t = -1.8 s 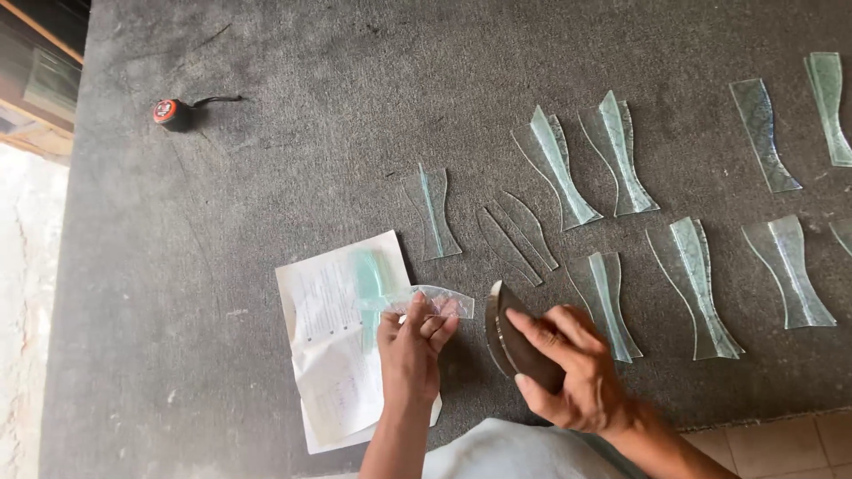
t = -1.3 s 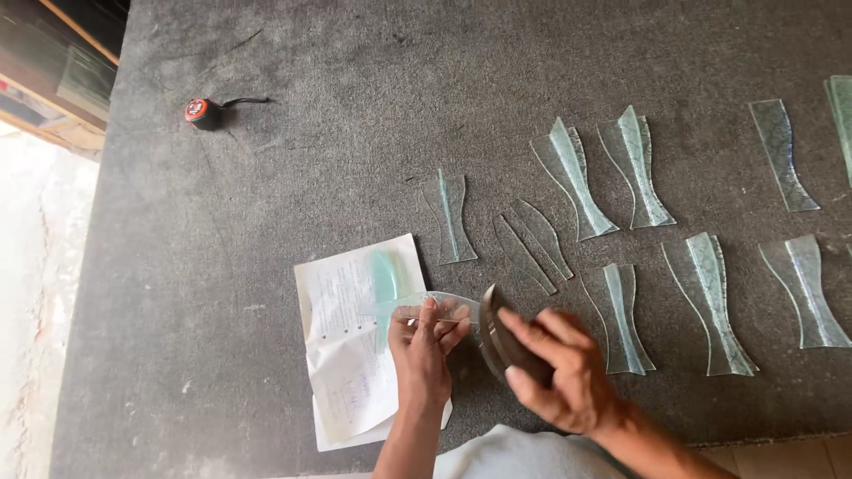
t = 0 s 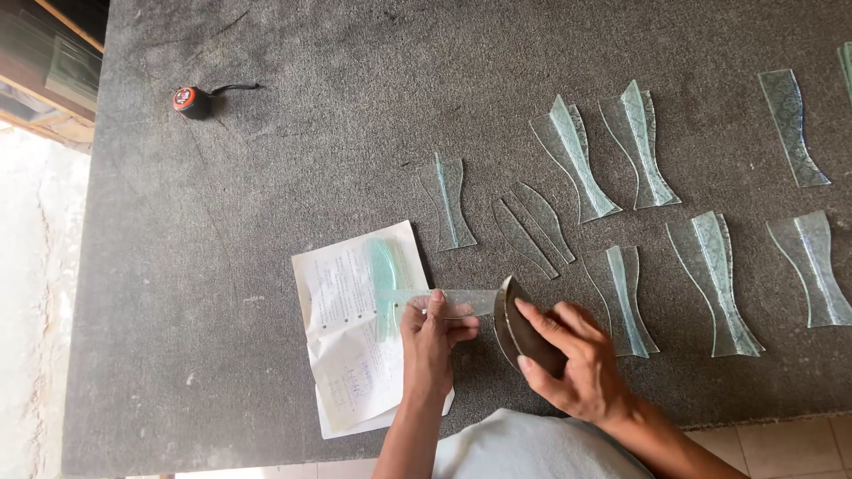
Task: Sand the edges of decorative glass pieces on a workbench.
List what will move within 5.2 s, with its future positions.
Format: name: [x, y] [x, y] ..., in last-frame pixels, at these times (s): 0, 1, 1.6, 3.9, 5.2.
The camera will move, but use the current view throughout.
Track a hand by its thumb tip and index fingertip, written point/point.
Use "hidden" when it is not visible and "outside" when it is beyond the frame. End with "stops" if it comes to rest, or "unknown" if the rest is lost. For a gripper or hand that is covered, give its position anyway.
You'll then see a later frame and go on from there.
dark half-round sanding stone: [523, 331] [549, 323] [509, 376] hidden [522, 331]
clear curved glass piece: [447, 303] [457, 314] [452, 326] [451, 301] [381, 289]
left hand: [436, 294]/[443, 302] [447, 311]/[450, 308] [437, 305]/[441, 283] [428, 344]/[434, 331] [388, 293]/[370, 309]
right hand: [523, 355]/[521, 297] [560, 325]/[552, 284] [526, 389]/[478, 351] [500, 260]/[494, 272] [531, 340]/[542, 320]

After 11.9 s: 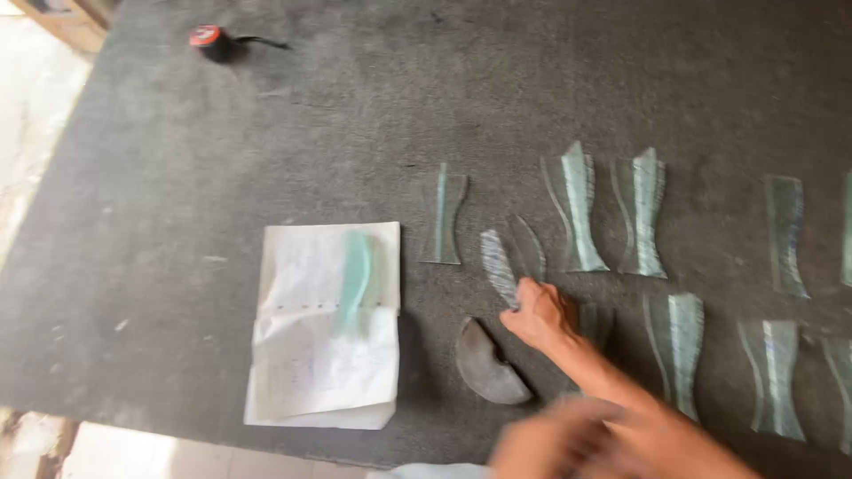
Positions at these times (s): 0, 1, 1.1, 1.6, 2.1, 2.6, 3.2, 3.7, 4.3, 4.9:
dark half-round sanding stone: [487, 365] [481, 356] [486, 356] [497, 404] [496, 382] [499, 363] [514, 364] [538, 394] [549, 301] [492, 379]
clear curved glass piece: [501, 269] [424, 343] [430, 341] [447, 320] [460, 335] [462, 340] [454, 395] [468, 331] [467, 358] [466, 331]
left hand: [603, 453]/[620, 422] [419, 333]/[423, 348] [425, 330]/[432, 340] [442, 311]/[453, 310] [453, 323]/[468, 320] [456, 329]/[471, 331] [464, 366]/[479, 378] [464, 322]/[472, 327] [460, 349]/[472, 368] [460, 343]/[469, 353]
right hand: [512, 312]/[527, 305] [479, 388]/[493, 344] [476, 385]/[492, 341] [524, 442]/[488, 372] [513, 413]/[482, 355] [519, 385]/[490, 330] [533, 389]/[504, 337] [564, 438]/[539, 366] [563, 303]/[550, 263] [515, 412]/[486, 346]

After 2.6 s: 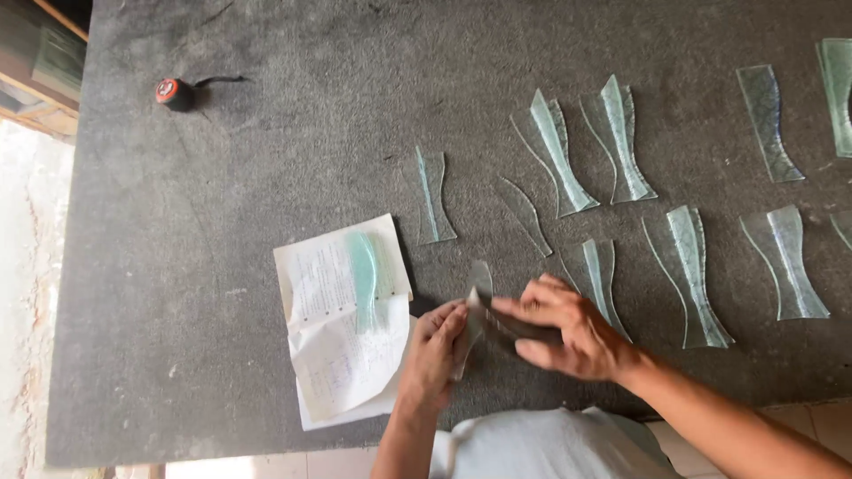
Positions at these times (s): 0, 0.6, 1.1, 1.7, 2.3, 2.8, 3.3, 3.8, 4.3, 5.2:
dark half-round sanding stone: [513, 330] [530, 327] [553, 351] [552, 259] [505, 346] [512, 315] [516, 294] [573, 275] [514, 297] [541, 242]
clear curved glass piece: [473, 317] [474, 369] [473, 308] [477, 332] [479, 307] [476, 347] [478, 353] [458, 311] [462, 309] [469, 314]
left hand: [463, 309]/[480, 306] [477, 341]/[496, 348] [466, 301]/[478, 304] [469, 326]/[484, 341] [477, 319]/[486, 327] [485, 326]/[486, 340] [482, 344]/[485, 357] [453, 314]/[470, 331] [455, 307]/[477, 290] [454, 297]/[482, 300]
right hand: [523, 347]/[491, 303] [543, 347]/[509, 306] [573, 386]/[539, 325] [555, 260]/[539, 225] [522, 372]/[484, 320] [523, 337]/[499, 288] [532, 328]/[503, 274] [593, 277]/[576, 237] [517, 311]/[498, 278] [542, 245]/[541, 206]

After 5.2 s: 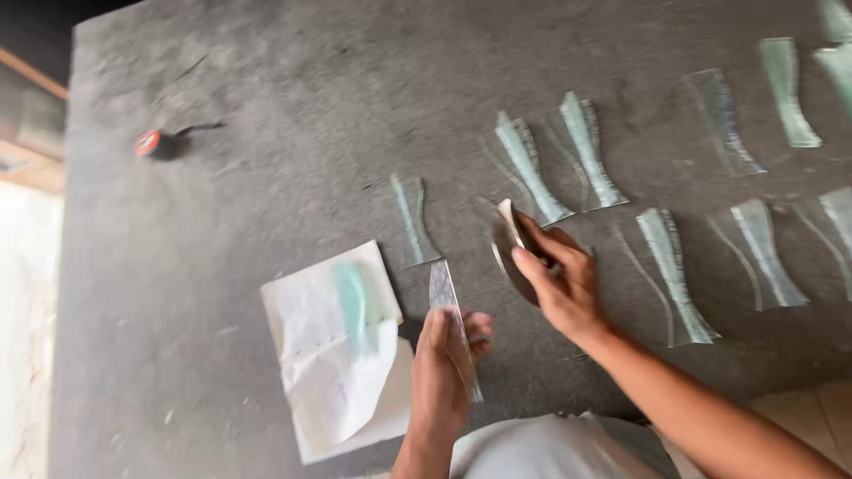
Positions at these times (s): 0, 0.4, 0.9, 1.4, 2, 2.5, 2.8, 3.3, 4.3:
dark half-round sanding stone: [519, 253] [518, 395] [487, 345] [493, 365] [515, 290] [487, 337] [513, 263] [507, 251] [519, 281]
clear curved glass piece: [453, 329] [438, 338] [455, 343] [463, 348] [446, 330] [468, 335] [460, 335] [468, 336] [443, 318]
left hand: [437, 313]/[465, 313] [435, 321]/[448, 310] [440, 326]/[441, 297] [449, 333]/[457, 306] [435, 314]/[453, 294] [465, 310]/[487, 308] [453, 312]/[472, 300] [456, 315]/[475, 311] [438, 311]/[436, 321]
right hand: [515, 256]/[512, 219] [546, 425]/[493, 369] [493, 369]/[465, 323] [507, 391]/[468, 340] [530, 318]/[507, 267] [499, 361]/[469, 309] [516, 266]/[505, 235] [504, 254]/[500, 216] [510, 286]/[516, 249]

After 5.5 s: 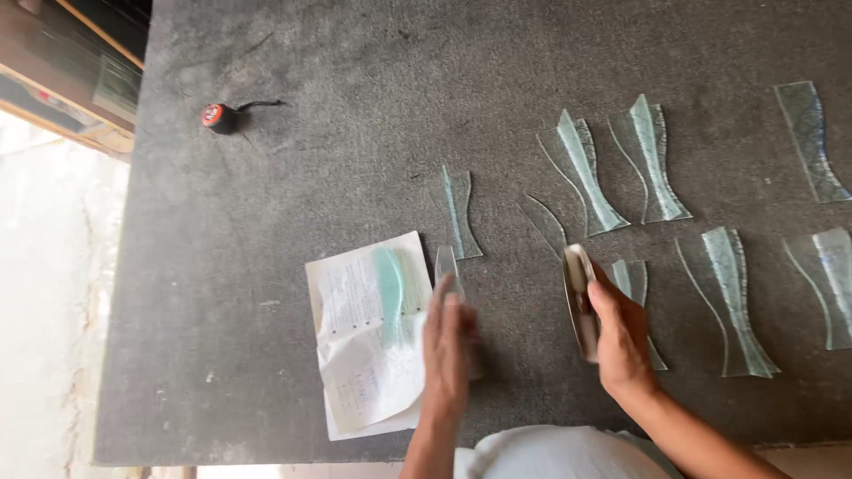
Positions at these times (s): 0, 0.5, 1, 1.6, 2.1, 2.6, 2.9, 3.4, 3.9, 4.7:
dark half-round sanding stone: [582, 303] [547, 349] [543, 346] [543, 348] [547, 347] [554, 349] [558, 351] [559, 349] [547, 372] [525, 344]
clear curved glass piece: [454, 306] [396, 279] [419, 283] [392, 272] [390, 269] [386, 285] stops
clear curved glass piece: [545, 224] [545, 224] [545, 224] [545, 224] [545, 224] [545, 224] [574, 217] [532, 262] [475, 299] [479, 312]
left hand: [454, 299]/[450, 273] [382, 285]/[378, 274] [434, 287]/[414, 287] [406, 284]/[377, 278] [404, 281]/[371, 266] [521, 228]/[535, 202] [548, 187]/[533, 186] [497, 293]/[504, 299] [475, 315]/[473, 299] [473, 323]/[486, 314]
right hand: [596, 288]/[580, 258] [540, 368]/[541, 324] [534, 368]/[536, 317] [533, 370]/[536, 319] [535, 370]/[543, 318] [542, 372]/[550, 318] [545, 376]/[553, 322] [546, 372]/[555, 321] [560, 402]/[524, 344] [526, 360]/[502, 318]

